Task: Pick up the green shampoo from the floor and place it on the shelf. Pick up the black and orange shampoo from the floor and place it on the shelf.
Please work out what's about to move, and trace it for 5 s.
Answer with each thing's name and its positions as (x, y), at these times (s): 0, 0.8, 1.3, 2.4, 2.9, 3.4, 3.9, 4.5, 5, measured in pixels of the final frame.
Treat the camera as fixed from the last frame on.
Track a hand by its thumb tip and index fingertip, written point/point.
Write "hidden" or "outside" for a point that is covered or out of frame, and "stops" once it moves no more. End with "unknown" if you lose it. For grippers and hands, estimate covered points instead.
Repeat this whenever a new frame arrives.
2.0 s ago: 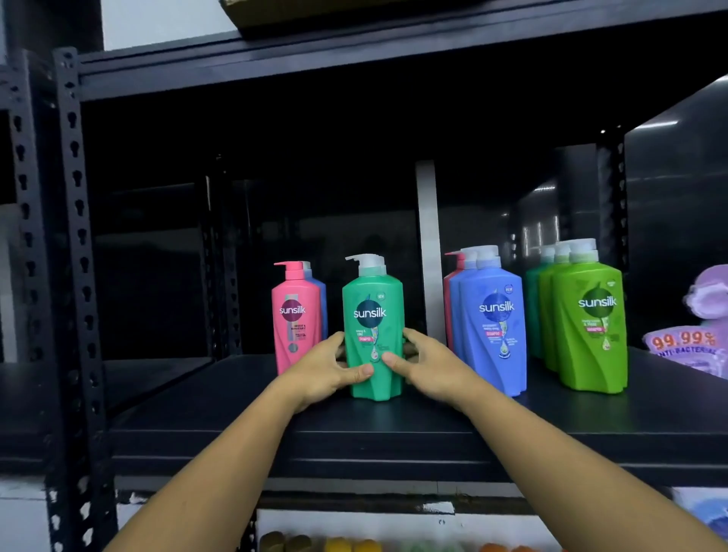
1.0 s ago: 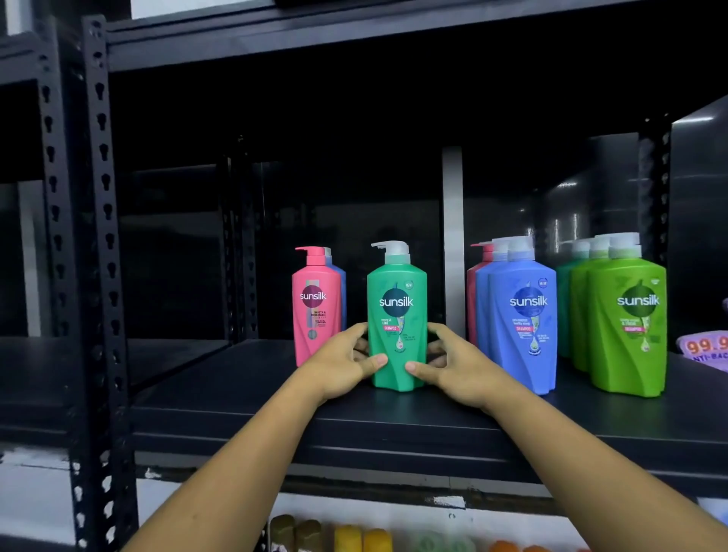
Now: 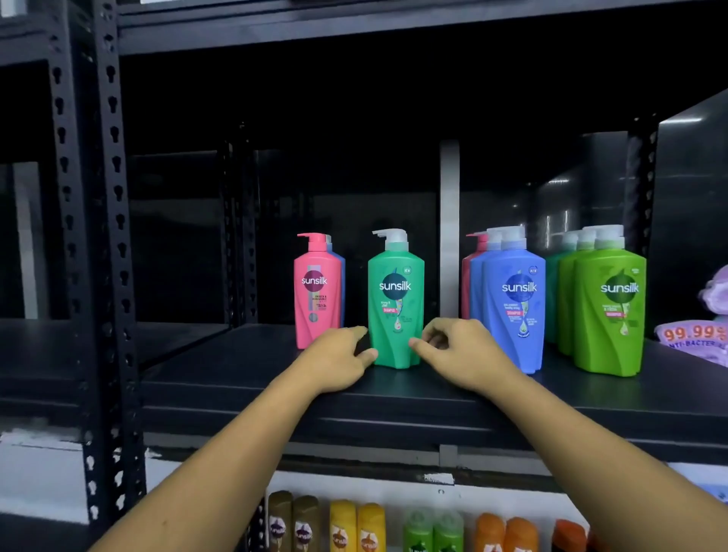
left hand: (374, 352)/(369, 338) outside outside outside outside outside outside outside outside
right hand: (410, 343)/(426, 348) outside outside outside outside outside outside outside outside

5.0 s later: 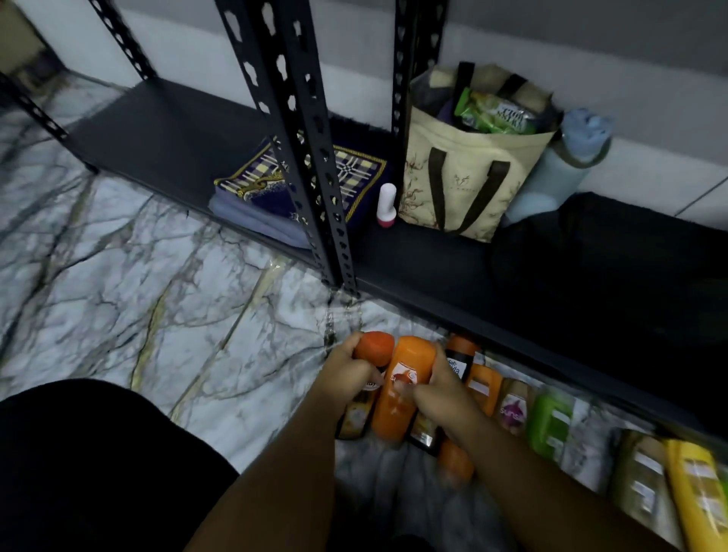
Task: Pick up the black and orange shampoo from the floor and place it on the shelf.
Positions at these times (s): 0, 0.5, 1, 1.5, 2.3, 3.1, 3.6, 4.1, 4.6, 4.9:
black shampoo bottle with orange cap: (363, 387) (347, 528) (339, 495) (347, 498) hidden hidden hidden hidden hidden hidden
orange Sunsilk bottle: (402, 389) (411, 405) (406, 391) (407, 403) hidden hidden hidden hidden hidden hidden
left hand: (380, 388)/(386, 350) (367, 418)/(375, 389) (371, 405)/(373, 379) (366, 403)/(366, 382) unknown
right hand: (393, 384)/(414, 345) (402, 420)/(410, 388) (408, 396)/(410, 367) (404, 403)/(409, 369) unknown

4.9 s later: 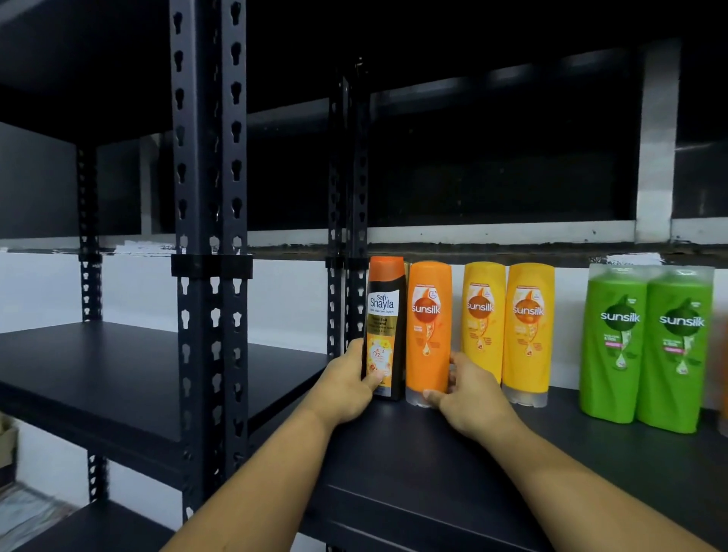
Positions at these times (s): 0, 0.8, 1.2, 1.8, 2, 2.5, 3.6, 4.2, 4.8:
left hand: (380, 373)/(378, 345) (381, 368)/(377, 349) (380, 367)/(373, 353) (387, 372)/(373, 370) (378, 398)/(365, 379) (409, 527)/(404, 490) outside outside outside
right hand: (422, 392)/(440, 356) (421, 393)/(437, 367) (425, 389)/(439, 365) (421, 389)/(447, 392) (421, 404)/(433, 408) outside/(431, 529) outside outside outside

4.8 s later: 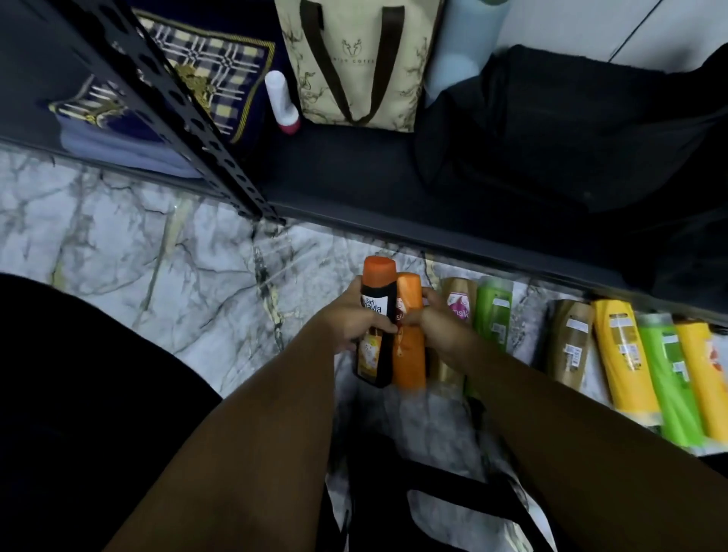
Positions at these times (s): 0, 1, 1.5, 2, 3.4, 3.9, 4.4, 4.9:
black shampoo bottle with orange cap: (377, 321) (380, 324) (377, 305) outside hidden hidden hidden hidden
orange Sunsilk bottle: (408, 332) (418, 339) (431, 318) hidden hidden hidden hidden hidden
left hand: (392, 333)/(382, 288) (380, 349)/(378, 318) (390, 327)/(379, 296) unknown
right hand: (397, 322)/(404, 294) (409, 350)/(421, 317) (423, 327)/(442, 286) unknown

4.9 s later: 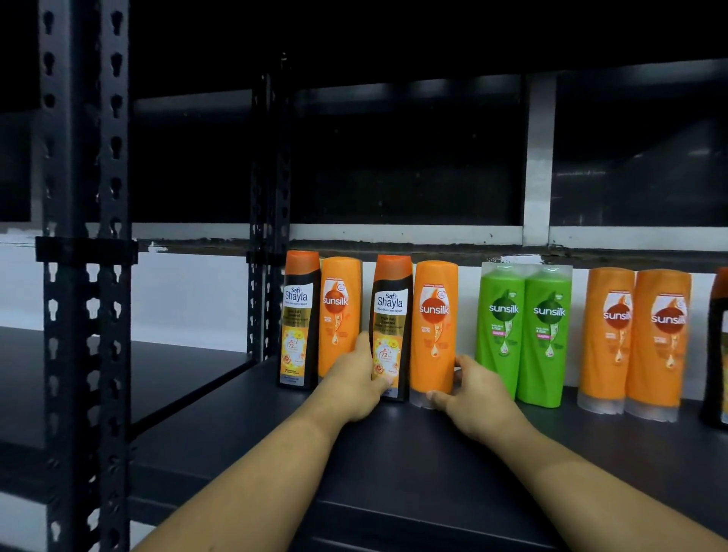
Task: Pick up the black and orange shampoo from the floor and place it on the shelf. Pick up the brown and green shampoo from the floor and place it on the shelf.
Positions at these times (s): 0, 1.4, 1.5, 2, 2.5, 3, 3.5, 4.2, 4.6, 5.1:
left hand: (389, 375)/(378, 338) (428, 531)/(425, 472) outside/(447, 496) outside unknown
right hand: (428, 394)/(444, 362) outside/(445, 486) outside/(465, 530) outside unknown

